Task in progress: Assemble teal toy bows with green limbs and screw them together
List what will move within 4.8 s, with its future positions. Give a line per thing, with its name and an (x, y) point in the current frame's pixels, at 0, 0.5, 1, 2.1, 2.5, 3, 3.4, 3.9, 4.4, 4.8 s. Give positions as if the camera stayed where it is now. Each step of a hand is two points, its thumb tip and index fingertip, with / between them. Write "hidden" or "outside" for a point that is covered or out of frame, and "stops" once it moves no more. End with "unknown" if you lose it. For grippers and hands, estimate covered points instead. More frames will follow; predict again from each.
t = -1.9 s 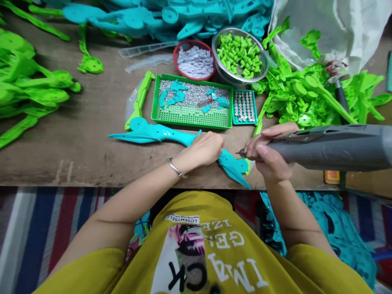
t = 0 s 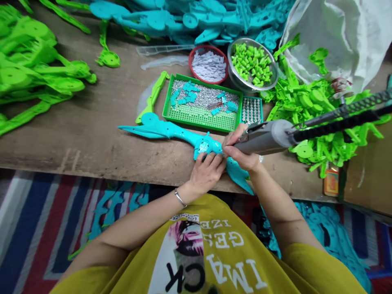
teal toy bow with green limbs: (203, 143) (201, 143) (194, 146) (187, 139) stops
gray hanging electric screwdriver: (265, 139) (307, 102) (266, 91) (304, 133) (262, 137) (296, 100) (269, 88) (267, 86) (265, 81) (315, 150)
left hand: (222, 167)/(227, 159) (228, 174)/(227, 155) (221, 168)/(216, 144) (226, 173)/(214, 143) stops
right hand: (223, 149)/(228, 144) (258, 107)/(263, 101) (234, 92)/(236, 98) (245, 138)/(250, 126) (219, 147)/(225, 141) (249, 106)/(253, 100) (237, 90)/(240, 96) (236, 89)/(238, 94) (234, 86)/(239, 91) (258, 151)/(265, 141)

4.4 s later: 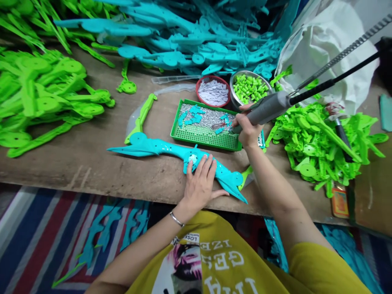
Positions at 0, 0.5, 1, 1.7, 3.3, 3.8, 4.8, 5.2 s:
teal toy bow with green limbs: (194, 155) (193, 156) (193, 156) (194, 157) (193, 162) (201, 163) stops
gray hanging electric screwdriver: (265, 109) (317, 178) (284, 174) (275, 117) hidden (248, 114) (239, 136) (238, 126)
left hand: (230, 192)/(218, 161) (231, 192)/(219, 161) (230, 192)/(219, 161) (197, 177)/(188, 160) (198, 180)/(187, 158) (202, 181)/(190, 158) stops
right hand: (238, 113)/(241, 116) (262, 175)/(268, 165) (242, 179)/(248, 173) (246, 116)/(250, 114) unknown

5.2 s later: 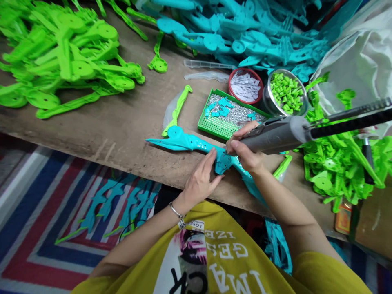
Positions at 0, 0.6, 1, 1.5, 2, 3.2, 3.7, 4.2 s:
teal toy bow with green limbs: (223, 158) (230, 161) (232, 162) (231, 162) (228, 166) (234, 164) (227, 160) (231, 162)
gray hanging electric screwdriver: (291, 128) (291, 114) (276, 111) (295, 115) (260, 138) (262, 100) (260, 131) (252, 121)
left hand: (221, 175)/(218, 152) (224, 182)/(227, 162) (224, 183)/(229, 165) (225, 181)/(229, 166) (226, 181)/(229, 166) stops

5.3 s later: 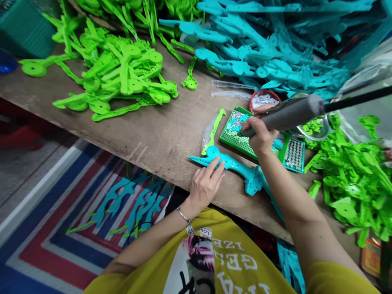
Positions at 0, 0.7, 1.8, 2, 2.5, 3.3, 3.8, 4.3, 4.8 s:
teal toy bow with green limbs: (254, 176) (237, 170) (256, 183) (260, 184) (259, 184) (251, 177) (251, 173) (246, 179) (246, 178)
gray hanging electric screwdriver: (288, 114) (247, 131) (327, 152) (319, 142) stops
left hand: (221, 174)/(226, 162) (221, 175)/(225, 163) (229, 183)/(231, 173) (263, 221)/(267, 209) (316, 234)/(298, 227) (312, 241)/(293, 228) (304, 234)/(287, 222) (305, 226)/(292, 224) (300, 239)/(286, 234)
right hand: (251, 116)/(252, 116) (210, 140)/(212, 140) (287, 169)/(298, 143) (311, 180)/(310, 170) (302, 201)/(297, 201) (304, 205)/(300, 211) (301, 205)/(298, 210) (298, 199)/(295, 207) (293, 208)/(292, 212)

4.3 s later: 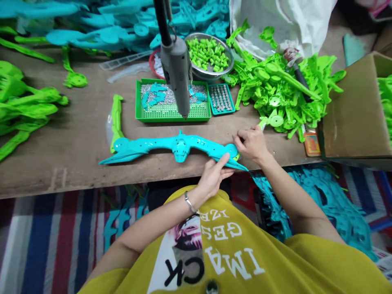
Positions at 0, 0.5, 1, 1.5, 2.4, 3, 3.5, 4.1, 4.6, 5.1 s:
teal toy bow with green limbs: (181, 145) (176, 143) (165, 139) (167, 137) (167, 131) (167, 137) (167, 137) (170, 137) (171, 136) (172, 135)
thin metal pick tool: hidden hidden hidden hidden hidden hidden hidden (222, 101) (261, 115) (238, 173)
left hand: (232, 152)/(232, 157) (229, 163)/(228, 168) (208, 167)/(207, 171) (207, 165)/(207, 168) (210, 155)/(210, 155) (211, 158)/(210, 162) (211, 158)/(210, 161) stops
right hand: (233, 136)/(237, 143) (228, 144)/(233, 148) (215, 160)/(223, 159) (216, 150)/(217, 152) (220, 177)/(214, 164) (208, 111)/(201, 109) (181, 82)/(179, 79) (216, 89)/(217, 88) (263, 108)/(260, 110) (234, 179)/(242, 177)

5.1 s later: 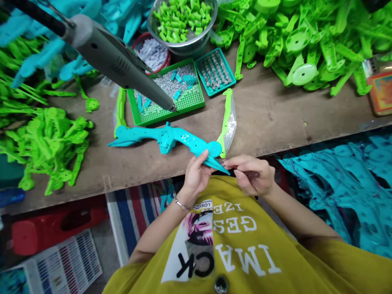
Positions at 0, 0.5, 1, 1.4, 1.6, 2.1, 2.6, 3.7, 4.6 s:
teal toy bow with green limbs: (167, 136) (165, 134) (164, 134) (165, 133) (166, 133) (168, 135) (166, 136) (163, 139) (163, 145)
thin metal pick tool: (236, 167) (248, 169) (251, 156) (246, 167) (235, 168) (238, 153) (239, 163) (219, 57) (208, 55)
left hand: (210, 148)/(212, 150) (206, 150)/(209, 153) (201, 148)/(209, 150) (200, 145)/(210, 147) (202, 145)/(211, 148) (209, 146)/(210, 149) stops
right hand: (234, 175)/(238, 174) (236, 175)/(243, 173) (241, 158)/(246, 158) (235, 180)/(241, 182) (229, 182)/(227, 185) (223, 156)/(227, 156) (227, 164)/(229, 163) (222, 67)/(214, 68) (229, 129)/(236, 134)

